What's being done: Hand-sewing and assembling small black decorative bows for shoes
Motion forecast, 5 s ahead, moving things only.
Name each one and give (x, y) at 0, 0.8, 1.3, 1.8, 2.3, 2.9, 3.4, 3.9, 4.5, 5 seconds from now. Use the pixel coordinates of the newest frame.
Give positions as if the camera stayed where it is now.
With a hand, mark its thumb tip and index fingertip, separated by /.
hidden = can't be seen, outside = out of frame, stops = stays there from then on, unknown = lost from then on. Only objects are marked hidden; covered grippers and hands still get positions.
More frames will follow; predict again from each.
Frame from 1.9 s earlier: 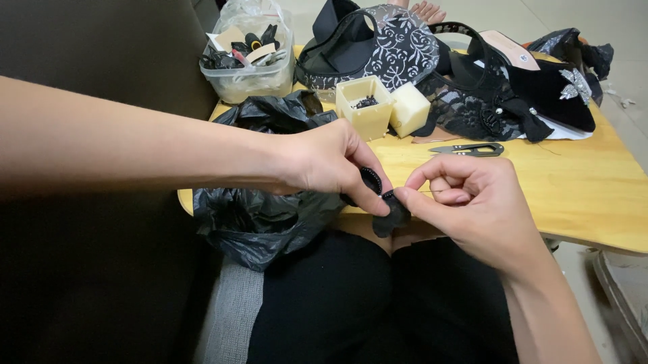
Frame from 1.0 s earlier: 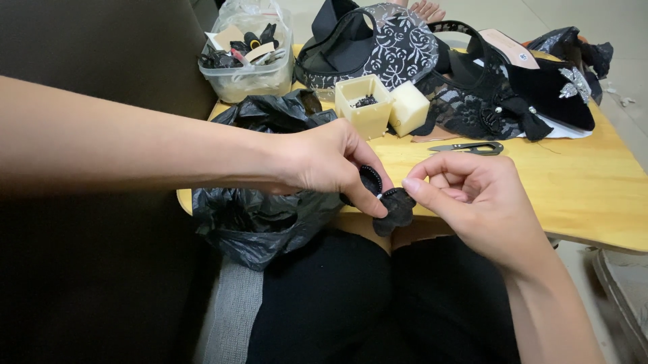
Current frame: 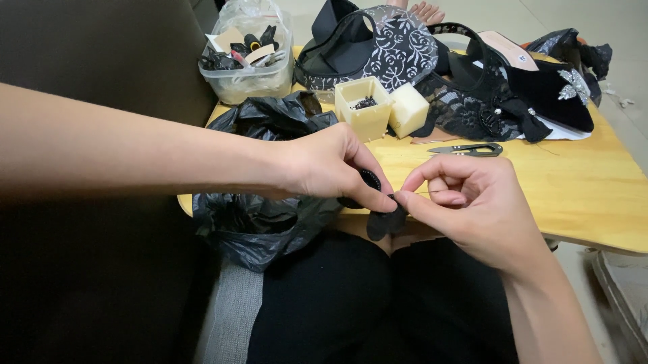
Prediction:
black beaded butterfly bow: (379, 205) (376, 203) (370, 178) (286, 126) (309, 112) (456, 158) (395, 168) (397, 167) (399, 167) (398, 161)
sewing needle with black thread: (394, 194) (394, 193) (405, 176) (543, 119) hidden hidden (416, 159) (424, 163) (423, 162) (416, 153)
left hand: (385, 209)/(387, 204) (382, 203)/(389, 199) (371, 171)/(378, 169) (287, 126)/(296, 128) (310, 112)/(320, 109) (463, 151)/(466, 141) (399, 168)/(396, 152) (407, 169)/(402, 155) (407, 169)/(403, 157) (403, 159)/(400, 148)
right hand: (406, 201)/(408, 200) (408, 200)/(408, 200) (422, 179)/(410, 189) (549, 132)/(535, 143) (605, 114)/(587, 128) (583, 118)/(577, 122) (438, 175)/(430, 174) (445, 177)/(440, 186) (445, 178)/(437, 182) (435, 173)/(428, 172)

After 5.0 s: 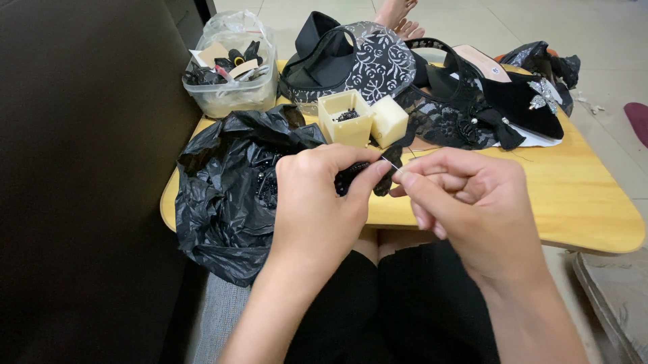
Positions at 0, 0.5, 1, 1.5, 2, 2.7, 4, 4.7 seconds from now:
black beaded butterfly bow: (373, 172) (374, 163) (393, 172) (399, 207) (315, 219) (365, 202) (406, 154) (410, 157)
sewing needle with black thread: (391, 164) (384, 160) (380, 164) (490, 146) (521, 134) hidden (418, 161) (420, 165)
left hand: (377, 170)/(375, 159) (374, 167)/(368, 152) (379, 190)/(385, 186) (389, 216)/(392, 207) (322, 222)/(328, 218) (359, 204)/(372, 184) (398, 171)/(412, 176) (402, 171)/(413, 184)
right hand: (409, 183)/(403, 181) (397, 179)/(389, 176) (392, 190)/(414, 171) (507, 124)/(499, 135) (530, 136)/(518, 149) (391, 218)/(391, 221) (429, 179)/(425, 166) (428, 176)/(428, 165)

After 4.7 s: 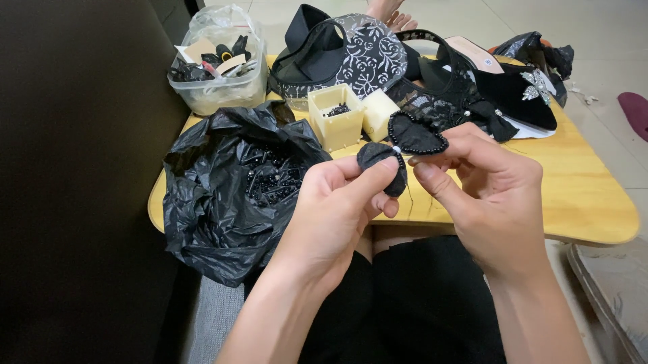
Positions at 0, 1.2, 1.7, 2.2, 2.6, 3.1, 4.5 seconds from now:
black beaded butterfly bow: (398, 151) (402, 149) (403, 149) (386, 154) (362, 157) (288, 152) (362, 183)
sewing needle with black thread: (408, 159) (411, 162) (412, 160) (392, 166) hidden hidden (378, 185)
left hand: (390, 165)/(401, 178) (395, 168)/(405, 175) (394, 171)/(406, 175) (383, 173)/(389, 170) (361, 170)/(360, 163) (285, 167)/(291, 177) (353, 193)/(353, 212)
right hand: (417, 170)/(416, 159) (413, 174)/(411, 156) (419, 175)/(426, 143) (398, 173)/(431, 140) (446, 153)/(460, 138) (475, 144)/(475, 149) (398, 187)/(390, 181)

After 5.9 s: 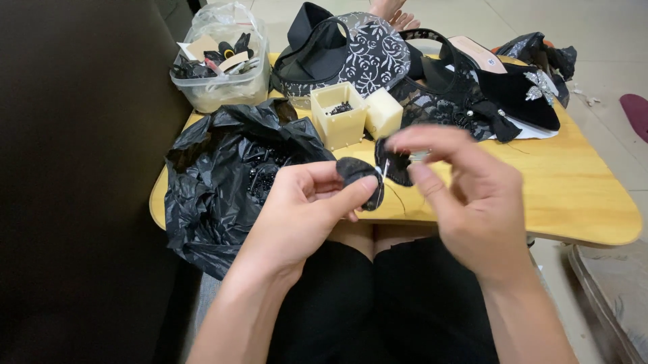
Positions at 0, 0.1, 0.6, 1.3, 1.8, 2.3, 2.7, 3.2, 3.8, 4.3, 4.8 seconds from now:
black beaded butterfly bow: (378, 171) (374, 161) (376, 158) (365, 165) (350, 157) (305, 161) (225, 153) (254, 179) (266, 185) (273, 192) (280, 206)
sewing needle with black thread: (386, 169) (379, 165) (381, 162) (368, 173) (359, 183) (412, 164) (452, 149) (502, 131) hidden hidden hidden
left hand: (367, 189)/(378, 182) (364, 180)/(374, 175) (367, 180)/(376, 174) (359, 185)/(364, 179) (346, 173)/(352, 170) (321, 173)/(325, 161) (237, 160)/(238, 152) (267, 174)/(267, 150) (262, 168)/(280, 168) (271, 174)/(286, 175) (298, 212)/(292, 189)
right hand: (412, 172)/(399, 145) (448, 153)/(438, 123) (459, 152)/(453, 136) (434, 160)/(445, 131) (364, 195)/(365, 193) (404, 173)/(401, 163) (485, 165)/(483, 164) (514, 144)/(506, 143) (523, 148)/(521, 147) (525, 149)/(514, 145) (533, 149)/(526, 148)

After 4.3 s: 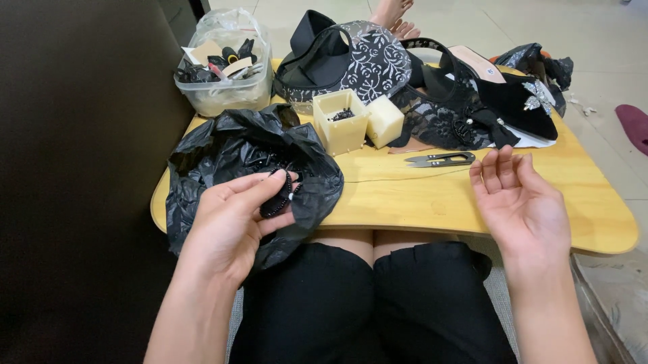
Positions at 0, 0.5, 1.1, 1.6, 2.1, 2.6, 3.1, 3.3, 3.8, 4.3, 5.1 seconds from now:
black beaded butterfly bow: (279, 193) (286, 208) (301, 235) (303, 236) (310, 226) (349, 194) (345, 192) (359, 195) (365, 196) stops
sewing needle with black thread: hidden hidden (500, 122) (498, 123) (499, 123) hidden hidden hidden hidden (272, 166) (262, 193)
left hand: (276, 175)/(291, 177) (302, 213)/(296, 191) (310, 232)/(311, 210) (310, 236)/(309, 213) (322, 226)/(320, 204) (360, 204)/(348, 170) (357, 202)/(341, 168) (361, 193)/(346, 171) (246, 179)/(246, 166) (226, 187)/(231, 174) (225, 186)/(231, 172)
right hand: (525, 156)/(515, 151) (533, 156)/(527, 155) (515, 110)/(510, 118) (517, 107)/(509, 115) (510, 123)/(506, 127) (520, 128)/(520, 123) (514, 129)/(514, 126) (522, 127)/(521, 124) (422, 122)/(417, 116) (282, 172)/(280, 163) (273, 201)/(266, 195)

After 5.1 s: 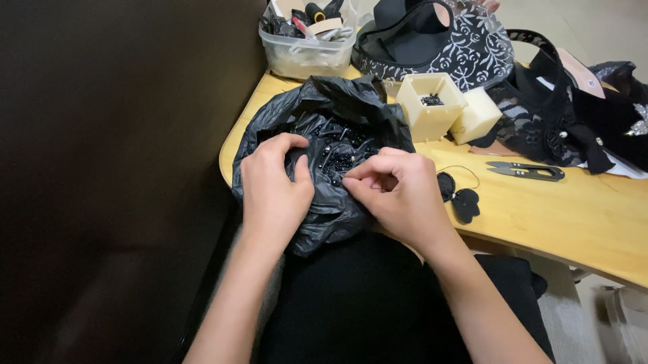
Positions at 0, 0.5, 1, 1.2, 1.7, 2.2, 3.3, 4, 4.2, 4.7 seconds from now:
sewing needle with black thread: (341, 175) (343, 180) (344, 185) (344, 184) (340, 186) hidden (337, 189) (347, 184) (349, 182) (355, 178)
left hand: (301, 159)/(309, 145) (299, 164)/(307, 151) (299, 164)/(307, 151) (299, 165)/(307, 151) (299, 163)/(307, 151) (299, 165)/(307, 153) (299, 164)/(307, 152) (299, 165)/(307, 153) (298, 165)/(306, 153) (330, 177)/(306, 153)
right hand: (350, 185)/(346, 178) (352, 192)/(347, 187) (354, 194)/(348, 189) (356, 192)/(350, 187) (353, 194)/(347, 187) (354, 195)/(340, 184) (349, 198)/(341, 193) (346, 199)/(328, 178) (344, 198)/(330, 187) (368, 187)/(363, 179)

